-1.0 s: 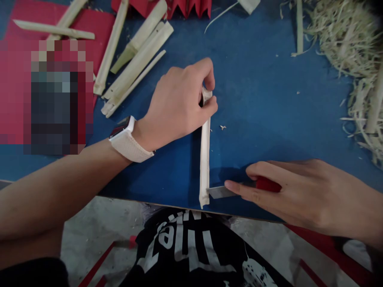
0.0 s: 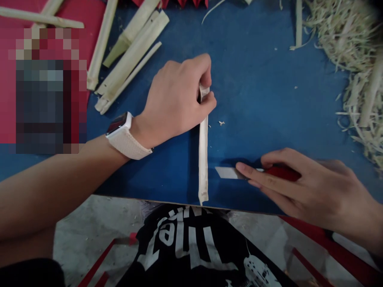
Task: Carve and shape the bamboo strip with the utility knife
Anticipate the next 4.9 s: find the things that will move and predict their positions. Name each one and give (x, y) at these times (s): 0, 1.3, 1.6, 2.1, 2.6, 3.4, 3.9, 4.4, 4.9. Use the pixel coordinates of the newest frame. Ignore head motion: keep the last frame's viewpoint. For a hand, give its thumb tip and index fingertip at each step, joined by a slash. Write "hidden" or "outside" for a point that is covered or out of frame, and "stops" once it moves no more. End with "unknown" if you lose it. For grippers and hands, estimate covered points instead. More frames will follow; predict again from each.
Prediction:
pale bamboo strip: (203, 145) (205, 148) (203, 148) (198, 152) (198, 150) (199, 150) (199, 150) (200, 154) (200, 154)
red utility knife: (269, 173) (271, 168) (292, 169) (336, 104) (257, 155) (256, 172) (255, 170) (255, 175) (254, 171)
left hand: (201, 95)/(203, 93) (201, 95)/(205, 97) (201, 96)/(205, 96) (200, 95)/(198, 100) (196, 92)/(200, 94) (194, 89)/(204, 96) (193, 90)/(207, 94) (195, 90)/(205, 98) (192, 90)/(202, 96)
right hand: (258, 174)/(234, 169) (256, 164)/(236, 153) (253, 165)/(257, 157) (295, 102)/(289, 80) (256, 155)/(234, 137) (246, 183)/(225, 166) (246, 165)/(231, 155) (252, 175)/(225, 168) (246, 166)/(230, 158)

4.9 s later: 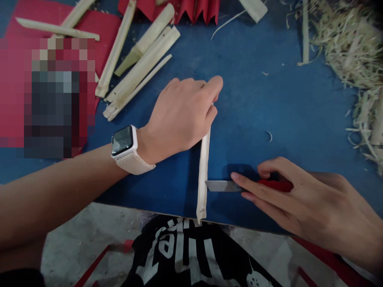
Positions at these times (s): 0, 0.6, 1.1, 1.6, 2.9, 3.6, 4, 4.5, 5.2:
pale bamboo strip: (203, 163) (204, 166) (204, 168) (204, 169) (204, 171) (205, 173) (205, 173) (205, 172) (203, 171)
red utility knife: (261, 185) (262, 186) (269, 170) (263, 186) (265, 178) (263, 185) (263, 189) (264, 189) (261, 186)
left hand: (199, 100)/(208, 105) (201, 103)/(208, 109) (203, 103)/(211, 106) stops
right hand: (252, 179)/(235, 169) (253, 187)/(230, 178) (256, 175)/(239, 163) (252, 189)/(232, 176) (253, 180)/(239, 166) (253, 187)/(233, 176) (256, 190)/(231, 178) (258, 191)/(238, 180) (254, 183)/(235, 175)

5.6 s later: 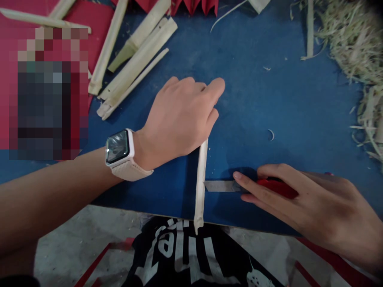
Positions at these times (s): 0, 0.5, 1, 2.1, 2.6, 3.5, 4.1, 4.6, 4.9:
pale bamboo strip: (202, 168) (205, 171) (204, 170) (203, 160) (202, 166) (199, 169) stops
red utility knife: (262, 185) (269, 184) (266, 187) (278, 167) (286, 138) (269, 130) (270, 133) (272, 153) (270, 143)
left hand: (202, 100)/(210, 103) (203, 103)/(211, 101) (197, 102)/(207, 97) (203, 97)/(212, 100) (209, 100)/(207, 112) (214, 104)/(207, 116) stops
right hand: (255, 184)/(234, 177) (253, 189)/(235, 177) (251, 193)/(233, 177) (267, 169)/(246, 151) (273, 138)/(247, 124) (251, 131)/(227, 121) (250, 134)/(224, 125) (259, 150)/(225, 138) (255, 140)/(228, 130)

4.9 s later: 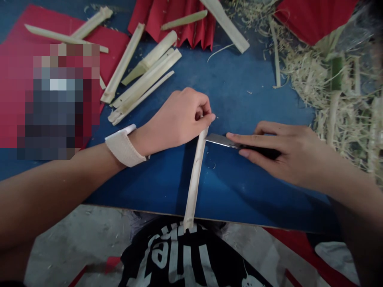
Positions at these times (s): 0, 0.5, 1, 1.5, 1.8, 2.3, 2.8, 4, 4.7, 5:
red utility knife: (254, 148) (250, 152) (252, 145) (249, 163) (251, 154) (250, 154) (250, 158) stops
right hand: (243, 146)/(222, 138) (241, 149)/(220, 140) (242, 145)/(222, 135) (239, 160)/(216, 152) (242, 150)/(221, 141) (239, 151)/(218, 143) (239, 154)/(218, 147) (239, 155)/(220, 145) (237, 157)/(217, 148) (237, 157)/(215, 148)

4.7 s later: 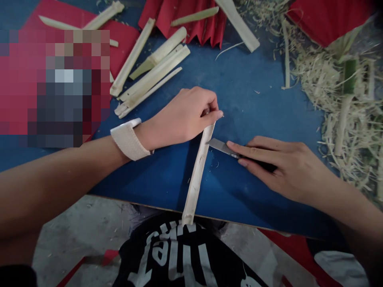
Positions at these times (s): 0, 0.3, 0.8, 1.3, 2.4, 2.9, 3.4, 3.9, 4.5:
red utility knife: (253, 159) (253, 160) (246, 179) (250, 156) (245, 180) (250, 160) (250, 160) (250, 168) (255, 179)
right hand: (241, 157)/(221, 146) (241, 157)/(219, 147) (239, 172)/(215, 164) (242, 155)/(222, 141) (239, 178)/(215, 170) (241, 157)/(221, 144) (241, 158)/(220, 148) (240, 164)/(217, 155) (247, 174)/(218, 164)

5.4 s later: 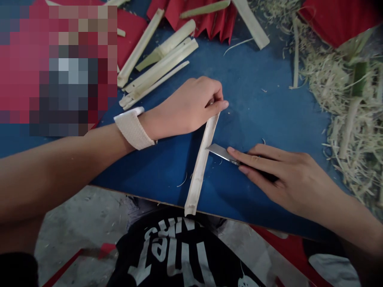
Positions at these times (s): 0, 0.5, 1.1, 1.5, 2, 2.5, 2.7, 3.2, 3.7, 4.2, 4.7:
pale bamboo strip: (202, 158) (202, 156) (202, 157) (203, 156) (202, 154) (203, 155) (202, 154) (202, 154) (202, 151) stops
red utility knife: (254, 167) (248, 184) (252, 170) (253, 170) (249, 189) (251, 170) (250, 171) (250, 174) (252, 170) (250, 171) (248, 178)
left hand: (223, 105)/(214, 113) (223, 102)/(213, 109) (222, 103)/(213, 111) (222, 102)/(212, 112) (222, 100)/(212, 110) (222, 101)/(213, 109) (223, 100)/(213, 108) (224, 98)/(212, 108) (224, 98)/(213, 105) (226, 98)/(215, 108) (226, 97)/(217, 105)
right hand: (245, 166)/(222, 150) (242, 181)/(216, 170) (244, 168)/(226, 154) (243, 168)/(222, 155) (243, 183)/(216, 170) (243, 168)/(223, 156) (243, 169)/(221, 155) (238, 178)/(217, 166) (245, 167)/(222, 150) (243, 170)/(221, 151) (241, 177)/(218, 166)

